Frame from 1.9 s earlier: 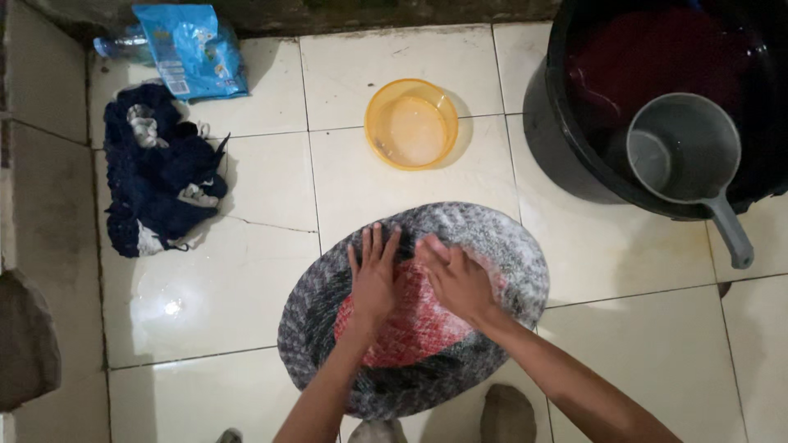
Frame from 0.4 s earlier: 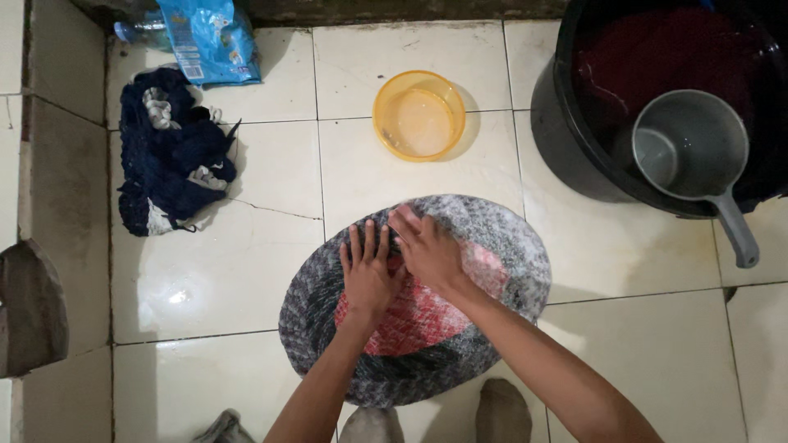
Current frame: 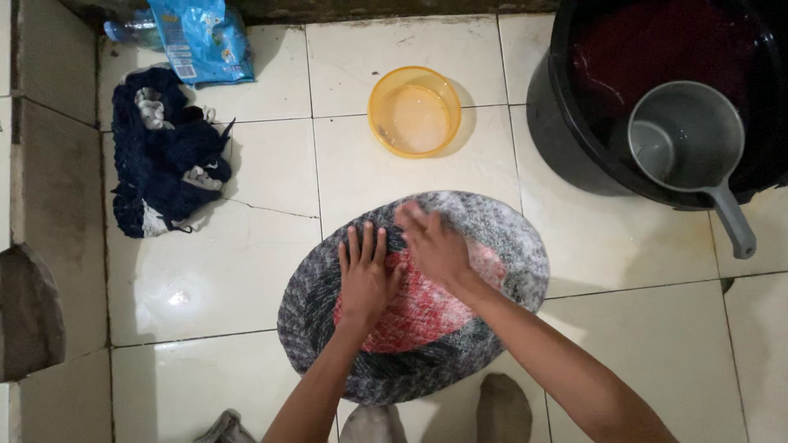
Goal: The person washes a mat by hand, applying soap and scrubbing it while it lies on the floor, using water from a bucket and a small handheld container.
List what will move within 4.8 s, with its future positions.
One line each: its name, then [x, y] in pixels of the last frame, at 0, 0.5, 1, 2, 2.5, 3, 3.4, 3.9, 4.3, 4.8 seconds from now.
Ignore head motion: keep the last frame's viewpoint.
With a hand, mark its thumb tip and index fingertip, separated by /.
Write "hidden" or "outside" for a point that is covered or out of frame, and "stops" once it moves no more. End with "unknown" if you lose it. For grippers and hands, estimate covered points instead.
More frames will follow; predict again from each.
small pink scrub brush: [412, 217] [411, 213] [410, 230] [448, 188] [439, 222] [411, 242] [450, 207] [437, 214] [424, 269] [433, 230]
left hand: [403, 264]/[379, 229] [392, 275]/[375, 246] stops
right hand: [408, 237]/[398, 211] [406, 229]/[399, 211] [407, 252]/[397, 227] [441, 204]/[437, 178] [434, 232]/[427, 219] [401, 262]/[394, 234] [437, 219]/[434, 196] [431, 231]/[423, 209] [420, 290]/[407, 268] [425, 250]/[420, 221]

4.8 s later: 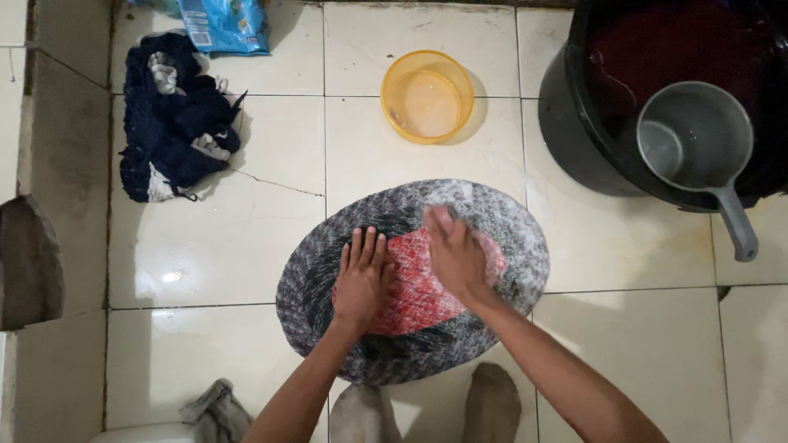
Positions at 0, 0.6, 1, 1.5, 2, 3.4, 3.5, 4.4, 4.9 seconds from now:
oval gray and red braided mat: [412, 281] [411, 279] [414, 279] [410, 280] [407, 282] [409, 284] [408, 281] [410, 261] [410, 262]
small pink scrub brush: [440, 220] [442, 211] [450, 245] [442, 255] [452, 217] [445, 271] [443, 267] [425, 278] [434, 274]
left hand: [390, 263]/[380, 234] [388, 262]/[378, 234] [390, 264]/[379, 234] [388, 263]/[377, 235] [386, 264]/[374, 235] [395, 304]/[385, 270] [399, 311]/[385, 274] [391, 281]/[389, 252] [392, 281]/[387, 252]
right hand: [430, 239]/[427, 209] [431, 231]/[426, 204] [436, 261]/[428, 243] [428, 274]/[423, 250] [441, 235]/[439, 209] [435, 293]/[427, 268] [434, 292]/[428, 267] [416, 302]/[409, 278] [425, 294]/[422, 267]

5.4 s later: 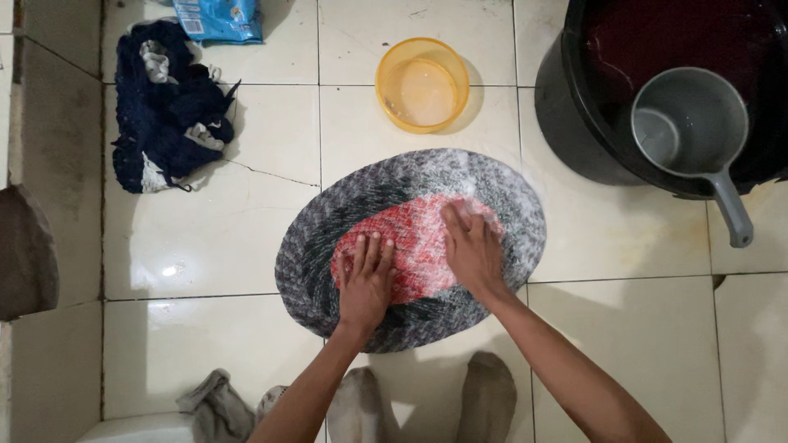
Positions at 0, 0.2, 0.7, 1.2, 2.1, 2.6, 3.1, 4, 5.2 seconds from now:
oval gray and red braided mat: [410, 250] [410, 251] [413, 249] [411, 249] [410, 248] [411, 249] [415, 231] [418, 234] [421, 224]
small pink scrub brush: [459, 215] [450, 248] [473, 218] [458, 263] [479, 242] [449, 294] [458, 258] [457, 264] [460, 265]
left hand: [393, 270]/[387, 241] [394, 270]/[388, 242] [395, 269]/[390, 241] [394, 271]/[390, 242] [393, 271]/[389, 242] [394, 271]/[390, 242] [390, 255]/[393, 224] [407, 283]/[398, 251] [420, 313]/[395, 257]
right hand: [447, 235]/[445, 209] [442, 269]/[439, 241] [460, 237]/[458, 214] [444, 284]/[438, 262] [470, 264]/[466, 238] [439, 316]/[435, 289] [448, 277]/[442, 253] [444, 276]/[443, 253] [450, 286]/[450, 259]

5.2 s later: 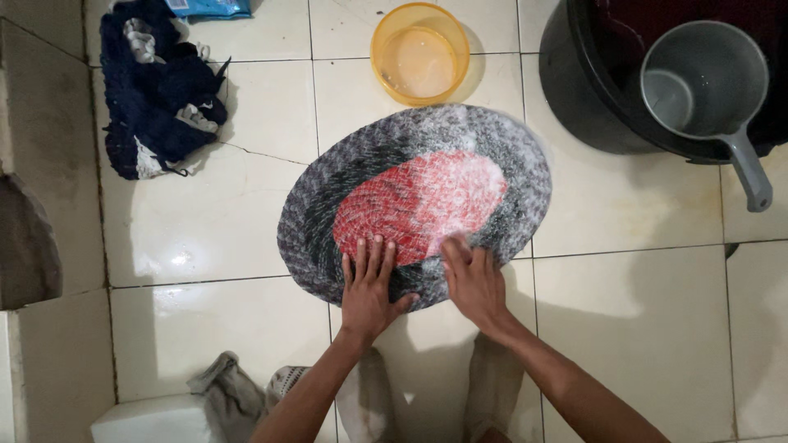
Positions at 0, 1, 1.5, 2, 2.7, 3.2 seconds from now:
small pink scrub brush: [456, 247] [434, 292] [446, 258] [449, 252] [444, 260] [435, 264]
right hand: [446, 269]/[445, 242] [427, 314]/[421, 287] [434, 281]/[436, 247] [439, 274]/[436, 245] [432, 279]/[428, 250] [426, 287]/[421, 257]

